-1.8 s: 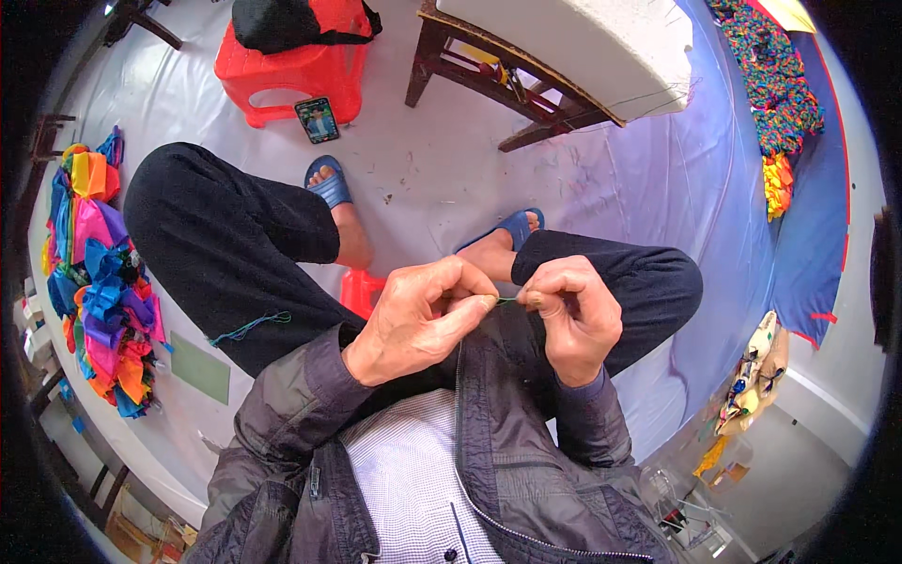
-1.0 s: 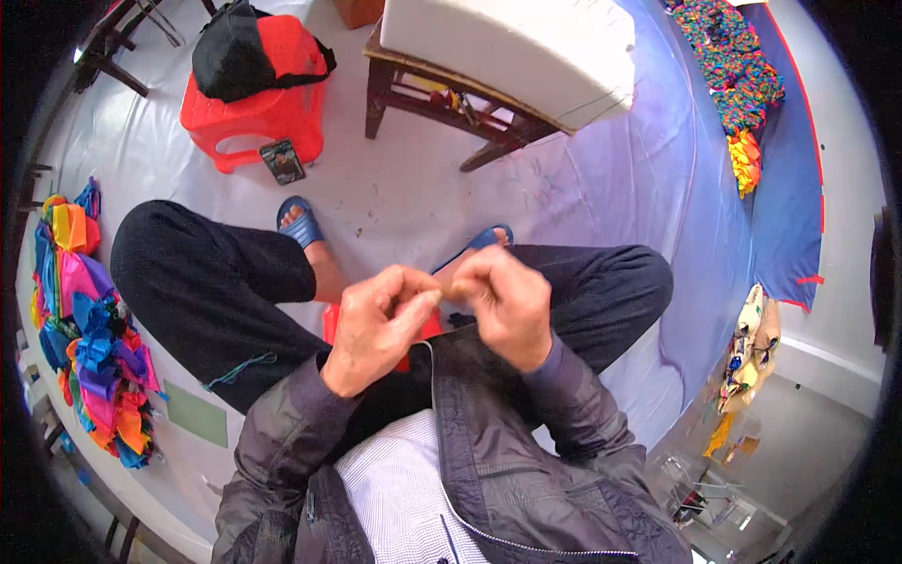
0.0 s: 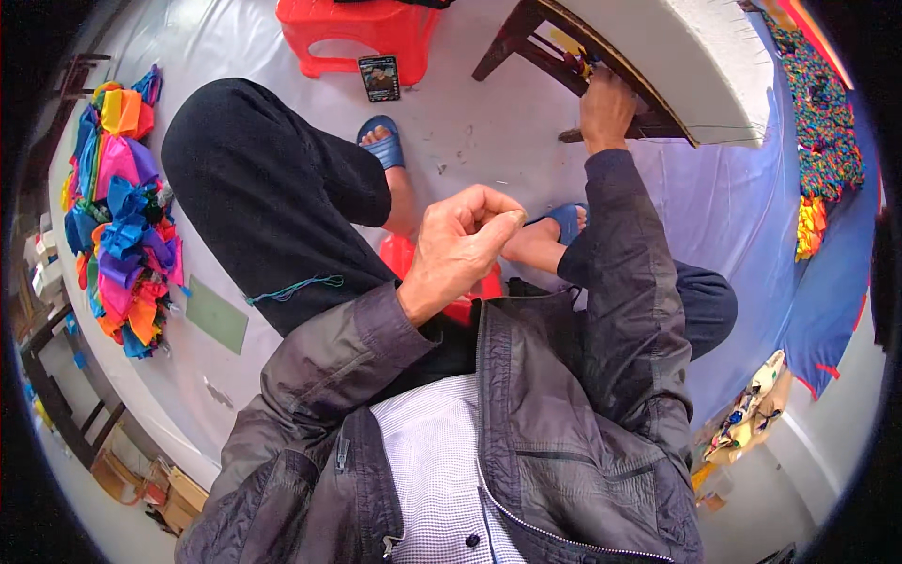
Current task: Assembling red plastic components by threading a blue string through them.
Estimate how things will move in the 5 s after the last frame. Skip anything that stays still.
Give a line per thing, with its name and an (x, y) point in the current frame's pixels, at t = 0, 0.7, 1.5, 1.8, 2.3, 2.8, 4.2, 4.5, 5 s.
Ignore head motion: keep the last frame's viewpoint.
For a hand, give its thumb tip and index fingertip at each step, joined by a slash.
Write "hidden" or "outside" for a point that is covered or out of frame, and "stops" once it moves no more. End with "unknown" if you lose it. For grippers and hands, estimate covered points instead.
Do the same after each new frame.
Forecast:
small dark thread snips: hidden (558, 230) (547, 240) (553, 242) (567, 211) (542, 230) (593, 79) stops
left hand: (515, 212)/(515, 215) (505, 218)/(507, 219) (514, 231)/(518, 230) (514, 232)/(516, 233) (511, 220)/(513, 223) (515, 223)/(516, 224) (513, 219)/(513, 221) (524, 225)/(523, 225) (523, 224)/(526, 223)
right hand: (593, 75)/(596, 70) (537, 248)/(525, 242) (534, 257)/(520, 258) (541, 261)/(532, 268) (553, 230)/(545, 233) (536, 248)/(531, 256) (591, 111)/(589, 95) (591, 74)/(596, 55) (585, 70)/(593, 67)

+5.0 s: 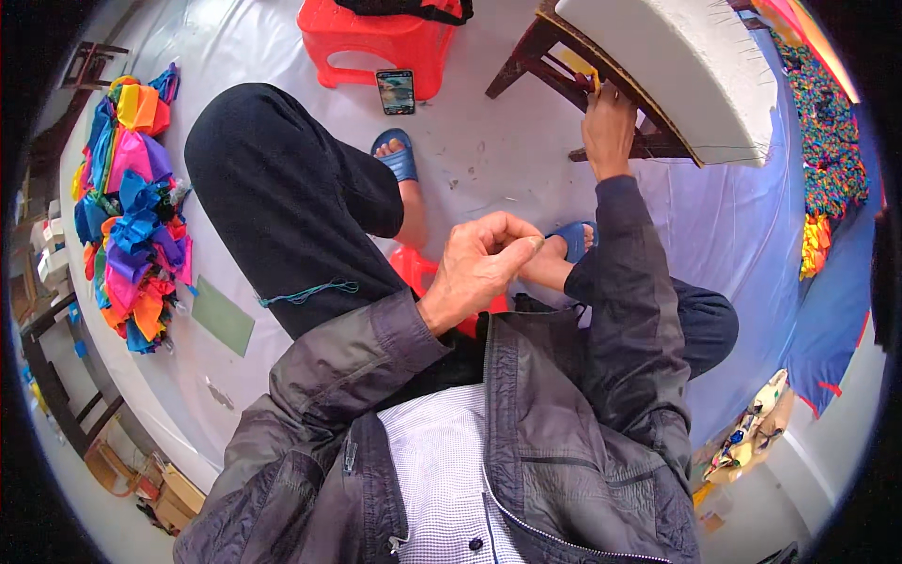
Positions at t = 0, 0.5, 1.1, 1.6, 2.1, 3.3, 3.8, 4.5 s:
green thread strand: hidden (536, 235) (544, 239) (662, 270) (636, 276) (642, 235) (751, 172) (737, 147)
sewing needle: hidden hidden hidden hidden (523, 250) (512, 184) (645, 147) (752, 128)
left hand: (533, 240)/(536, 240) (532, 238)/(535, 244) (535, 243)/(538, 249) (534, 279)/(536, 272) (504, 278)/(507, 271) (476, 163)/(491, 159) (758, 145)/(766, 141) (752, 117)/(756, 115)
right hand: (597, 90)/(604, 88) (541, 239)/(541, 222) (556, 238)/(562, 237) (786, 267)/(780, 263) (786, 289)/(782, 285) (742, 265)/(738, 267) (731, 247)/(731, 246) (726, 247)/(727, 245)

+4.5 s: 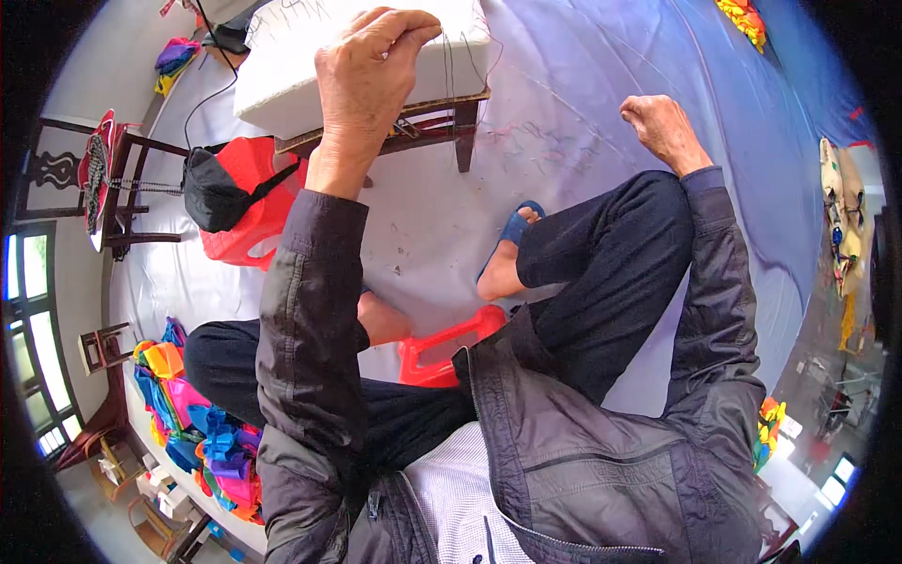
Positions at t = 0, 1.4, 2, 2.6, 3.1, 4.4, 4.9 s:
left hand: (427, 26)/(430, 18) (441, 30)/(441, 21) (437, 29)/(443, 21) (433, 28)/(440, 14) (444, 92)/(438, 76) (440, 305)/(431, 305) (452, 309)/(444, 301)
right hand: (627, 112)/(628, 109) (626, 120)/(626, 118) (626, 121)/(625, 118) (629, 120)/(629, 118) (638, 108)/(649, 112) (397, 329)/(384, 319) (410, 313)/(402, 306)

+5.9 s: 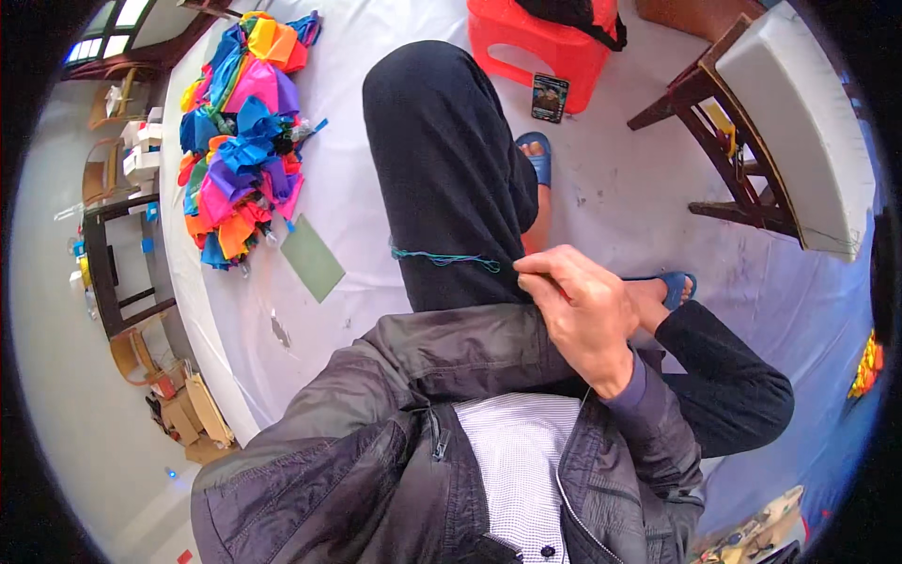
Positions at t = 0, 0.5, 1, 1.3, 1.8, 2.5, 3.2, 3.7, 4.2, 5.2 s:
blue thread strand: hidden hidden hidden hidden hidden (485, 253) (521, 262) (570, 264) (619, 304) (664, 411)
bundle of teal threads: (445, 259) (443, 257) (440, 260) (436, 262) (431, 262) (470, 252) (458, 257) (456, 257) (455, 263) (460, 257)
left hand: (603, 316)/(600, 307) (659, 345)/(659, 333) (628, 327)/(631, 313) (592, 358)/(600, 342) (436, 347)/(417, 300) (466, 300)/(446, 255) (467, 299)/(443, 258) (462, 299)/(437, 258) (456, 295)/(434, 255) (413, 292)/(388, 248)
right hand: (531, 275)/(529, 260) (506, 266)/(512, 256) (509, 263)/(517, 257) (500, 262)/(503, 254) (474, 263)/(483, 258) (514, 255)/(510, 260) (558, 257)/(554, 262) (677, 273)/(667, 276) (770, 367)/(766, 353) (723, 486)/(721, 485)

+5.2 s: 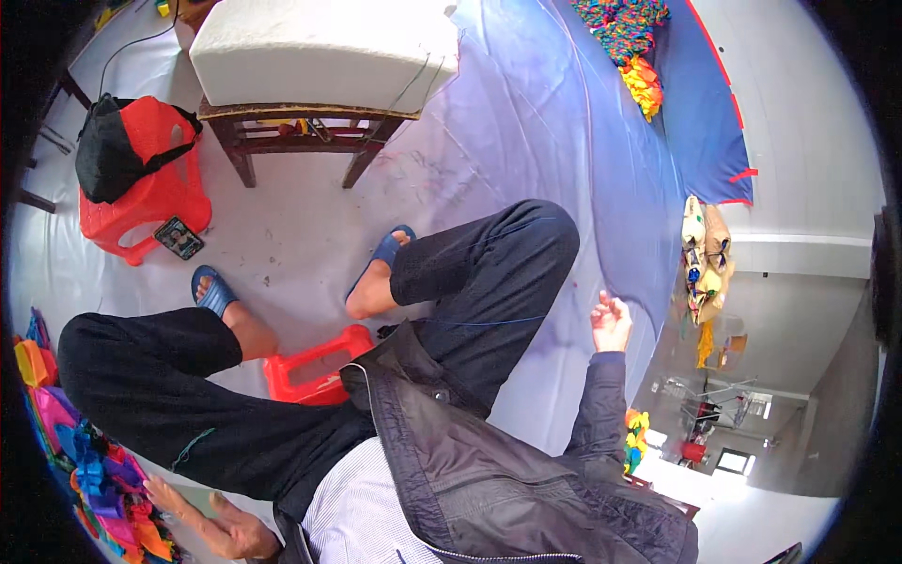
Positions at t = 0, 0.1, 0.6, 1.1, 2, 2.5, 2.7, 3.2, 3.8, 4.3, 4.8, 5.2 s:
blue thread strand: (500, 323) (502, 323) (489, 341) (485, 344) (476, 339) (451, 328) (510, 310) (528, 310) (514, 306) (531, 253) hidden hidden
left hand: (202, 488)/(163, 479) (209, 493)/(161, 477) (272, 411)/(251, 377) (292, 387)/(280, 356) (304, 369)/(296, 344) (300, 368)/(292, 344) (300, 368)/(293, 345) (299, 369)/(292, 345) (297, 370)/(290, 348) (298, 363)/(292, 340) (350, 272)/(348, 243) (311, 9)/outside
right hand: (619, 298)/(615, 301) (612, 313)/(609, 316) (585, 364)/(582, 367) (574, 369)/(571, 371) (548, 314)/(550, 300) (479, 331)/(475, 321) (532, 313)/(533, 307) (566, 314)/(567, 307) (510, 315)/(511, 309) (508, 307)/(513, 303) (407, 267)/(410, 269) (399, 260)/(402, 261)

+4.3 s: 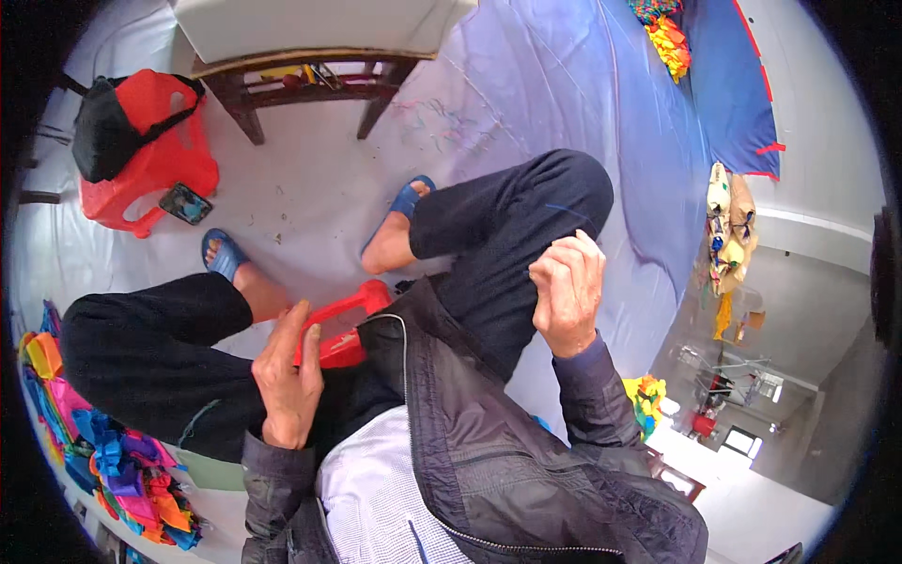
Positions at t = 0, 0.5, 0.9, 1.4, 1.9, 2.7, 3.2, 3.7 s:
blue thread strand: (560, 214) hidden hidden hidden hidden (564, 223) (543, 225) (534, 223)
sewing needle: hidden hidden hidden outside hidden hidden (352, 291) (341, 289)
left hand: (314, 330)/(307, 307) (364, 235)/(361, 204) outside outside outside (259, 250)/(264, 237) (335, 294)/(334, 283) (318, 296)/(315, 287)
right hand: (535, 271)/(540, 267) (427, 228)/(431, 229) (419, 220)/(422, 221) (407, 228)/(408, 229) (401, 225)/(400, 225) (401, 232)/(403, 233) (367, 276)/(376, 267) (345, 282)/(351, 274)

